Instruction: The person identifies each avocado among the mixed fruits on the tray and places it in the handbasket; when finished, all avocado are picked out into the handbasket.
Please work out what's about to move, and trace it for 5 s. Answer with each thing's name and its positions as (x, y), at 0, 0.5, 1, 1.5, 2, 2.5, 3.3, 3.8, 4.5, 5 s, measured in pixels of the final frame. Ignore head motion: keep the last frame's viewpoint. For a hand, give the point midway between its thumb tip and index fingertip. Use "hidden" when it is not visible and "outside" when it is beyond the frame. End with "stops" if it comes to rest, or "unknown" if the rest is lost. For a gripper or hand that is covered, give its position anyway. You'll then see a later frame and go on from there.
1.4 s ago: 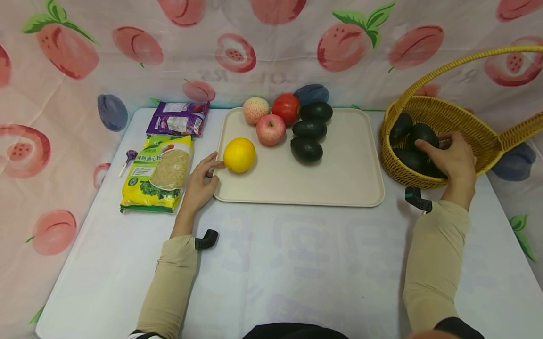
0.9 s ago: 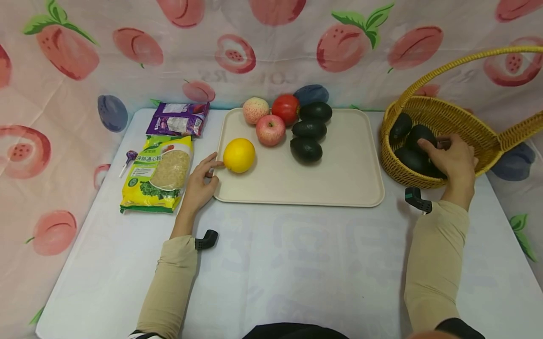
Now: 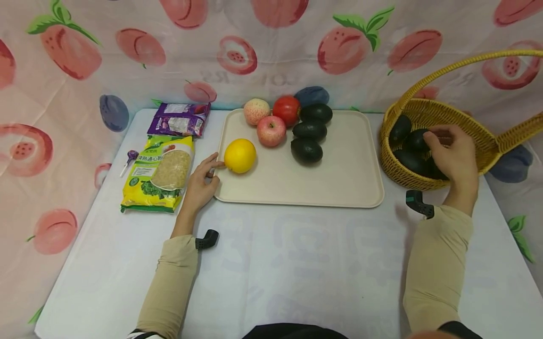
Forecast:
dark green avocado: (307, 151) (307, 151) (307, 151) (307, 151) (307, 151) (307, 151) (306, 152) (316, 147) (345, 136) (383, 130)
right hand: (428, 133) (406, 139) (384, 143) (356, 147) (339, 146) (317, 149) (311, 154) (321, 148) (351, 136) (392, 131)

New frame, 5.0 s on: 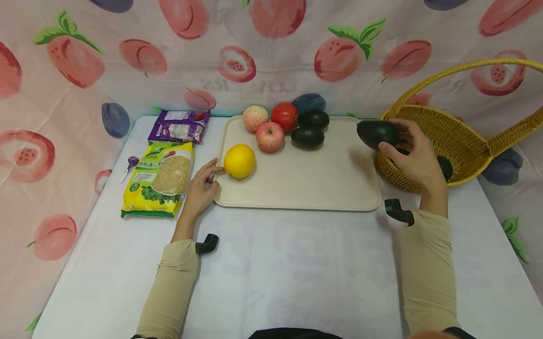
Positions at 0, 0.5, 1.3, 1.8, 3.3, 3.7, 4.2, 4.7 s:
dark green avocado: (378, 135) (401, 136) (443, 138) (448, 140) (446, 143) stops
right hand: (387, 135) (413, 137) (451, 141) (455, 142) (452, 139) (449, 140) (449, 134) (445, 131)

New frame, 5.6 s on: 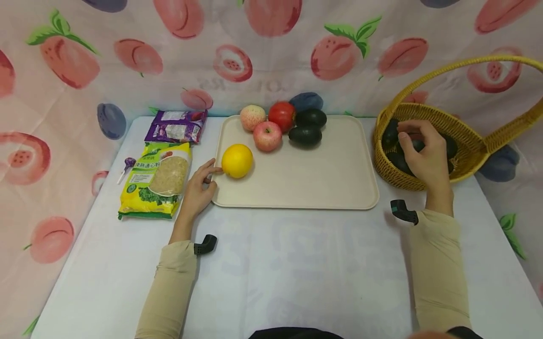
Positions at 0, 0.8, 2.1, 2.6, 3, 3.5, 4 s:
dark green avocado: (305, 136) (305, 136) (305, 136) (311, 135) (320, 130) (346, 128) (370, 126)
right hand: (402, 130) (354, 138) (308, 137) (314, 134) (323, 129) (349, 126) (376, 124)

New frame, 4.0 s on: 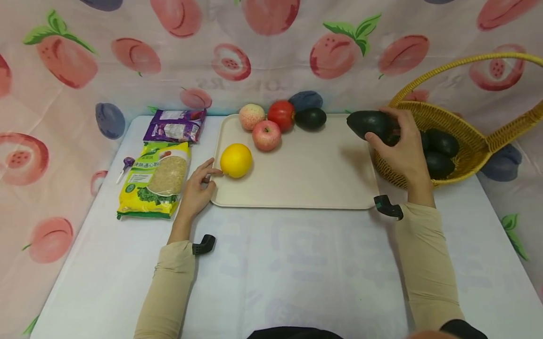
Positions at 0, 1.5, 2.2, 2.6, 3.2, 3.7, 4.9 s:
dark green avocado: (370, 125) (406, 141) (407, 142) (403, 143) stops
right hand: (375, 123) (413, 135) (412, 138) (403, 137) (403, 138) (410, 133) (397, 124)

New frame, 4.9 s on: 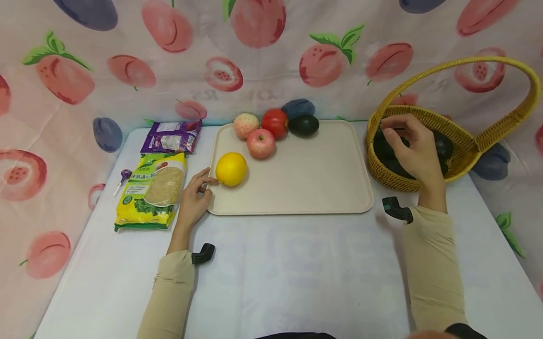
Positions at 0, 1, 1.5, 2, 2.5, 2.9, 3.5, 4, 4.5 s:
dark green avocado: (303, 125) (303, 125) (302, 125) (302, 126) (308, 128) (314, 132) (337, 139) (363, 148) (394, 146)
right hand: (384, 128) (321, 131) (305, 121) (304, 125) (308, 127) (314, 130) (339, 137) (368, 145) (404, 143)

